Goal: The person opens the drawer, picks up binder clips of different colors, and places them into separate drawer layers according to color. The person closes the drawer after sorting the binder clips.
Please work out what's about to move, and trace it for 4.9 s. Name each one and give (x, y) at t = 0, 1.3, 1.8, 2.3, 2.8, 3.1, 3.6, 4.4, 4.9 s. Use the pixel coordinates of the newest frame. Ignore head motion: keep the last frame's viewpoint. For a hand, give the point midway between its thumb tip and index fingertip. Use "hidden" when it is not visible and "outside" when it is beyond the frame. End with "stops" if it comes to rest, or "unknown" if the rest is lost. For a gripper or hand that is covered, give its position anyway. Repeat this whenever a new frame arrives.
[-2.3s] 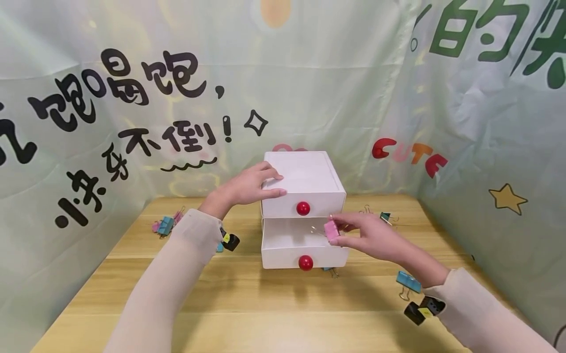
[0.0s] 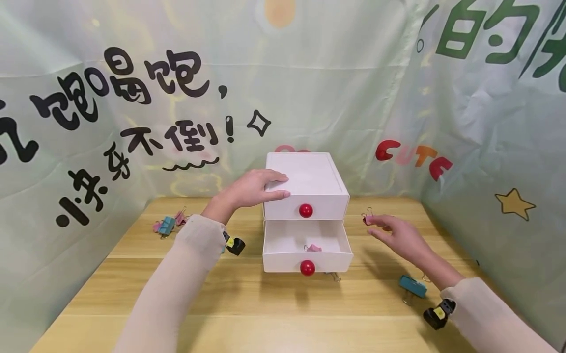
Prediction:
right hand: (373, 226) (371, 212) (371, 224) (376, 223) (377, 229) (378, 229) (377, 221) (382, 218) (374, 222)

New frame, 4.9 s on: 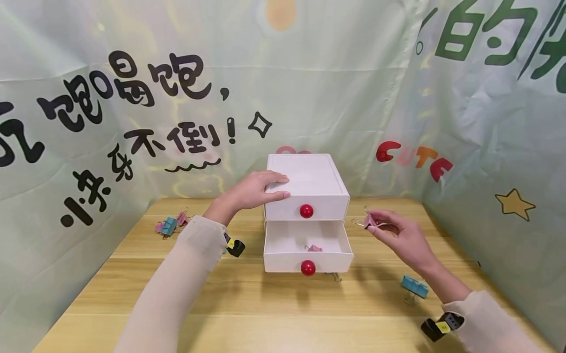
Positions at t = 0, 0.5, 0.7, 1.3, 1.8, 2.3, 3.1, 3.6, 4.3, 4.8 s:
pink binder clip: (370, 223) (353, 227) (349, 230) (332, 237) stops
right hand: (374, 222) (359, 228) (352, 229) (334, 239) (340, 227) (348, 208) (334, 189) (330, 192) stops

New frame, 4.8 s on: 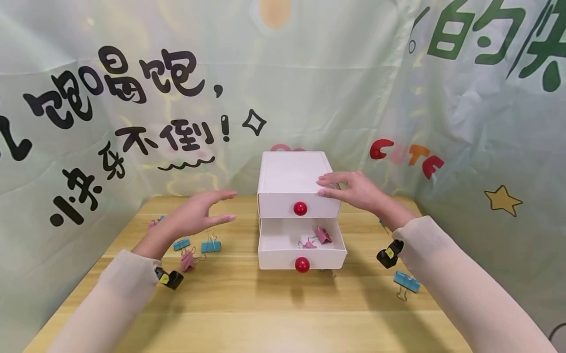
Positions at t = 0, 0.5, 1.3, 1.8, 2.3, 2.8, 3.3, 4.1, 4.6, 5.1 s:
pink binder clip: (187, 261) (187, 261) (187, 261) (189, 259) (187, 258) (194, 248) (214, 236) (257, 231) (271, 232) (280, 236)
left hand: (239, 206) (225, 234) (208, 251) (198, 259) (194, 259) (199, 248) (220, 237) (263, 232) (278, 234) (289, 242)

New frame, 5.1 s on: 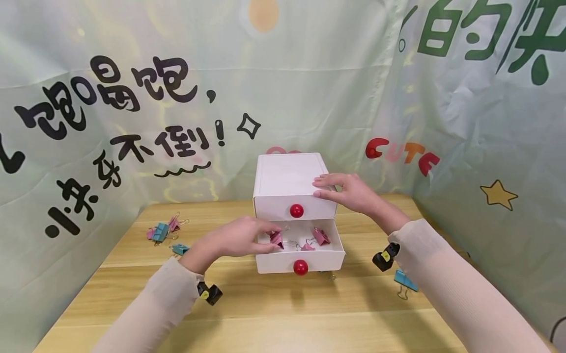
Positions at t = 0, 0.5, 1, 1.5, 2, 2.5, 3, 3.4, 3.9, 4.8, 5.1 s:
pink binder clip: (277, 238) (283, 248) stops
left hand: (285, 244) (282, 241) (261, 235) (236, 233) (214, 228) (198, 222) (189, 220) (184, 220) (176, 226) (183, 226) (185, 228)

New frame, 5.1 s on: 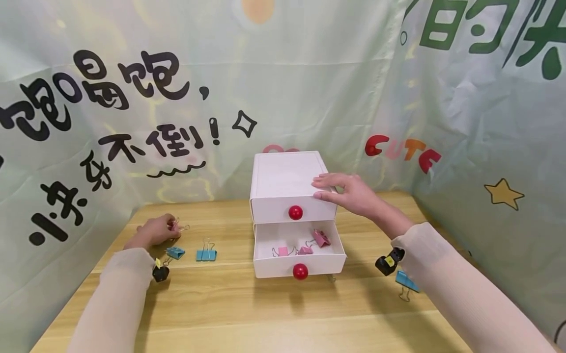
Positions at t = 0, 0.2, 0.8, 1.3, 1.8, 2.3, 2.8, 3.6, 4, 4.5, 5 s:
pink binder clip: (174, 227) (175, 229) (174, 227) (177, 225) (180, 225) (192, 223) (205, 225) (242, 228) (259, 234) (272, 238) (276, 240)
left hand: (180, 230) (181, 231) (182, 226) (186, 226) (189, 224) (201, 223) (216, 226) (252, 232) (269, 238) (284, 243) (278, 241)

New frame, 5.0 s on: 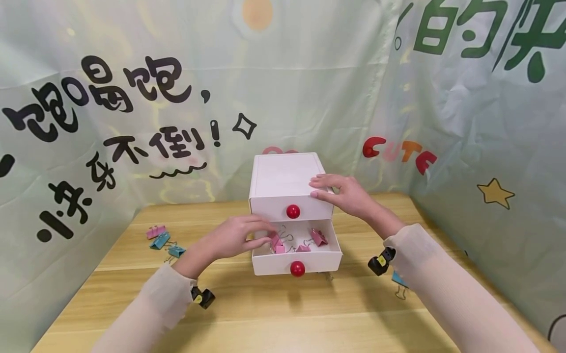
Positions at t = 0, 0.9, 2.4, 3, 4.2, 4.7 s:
left hand: (276, 238) (230, 235) (174, 222) (163, 226) (150, 238) (150, 240)

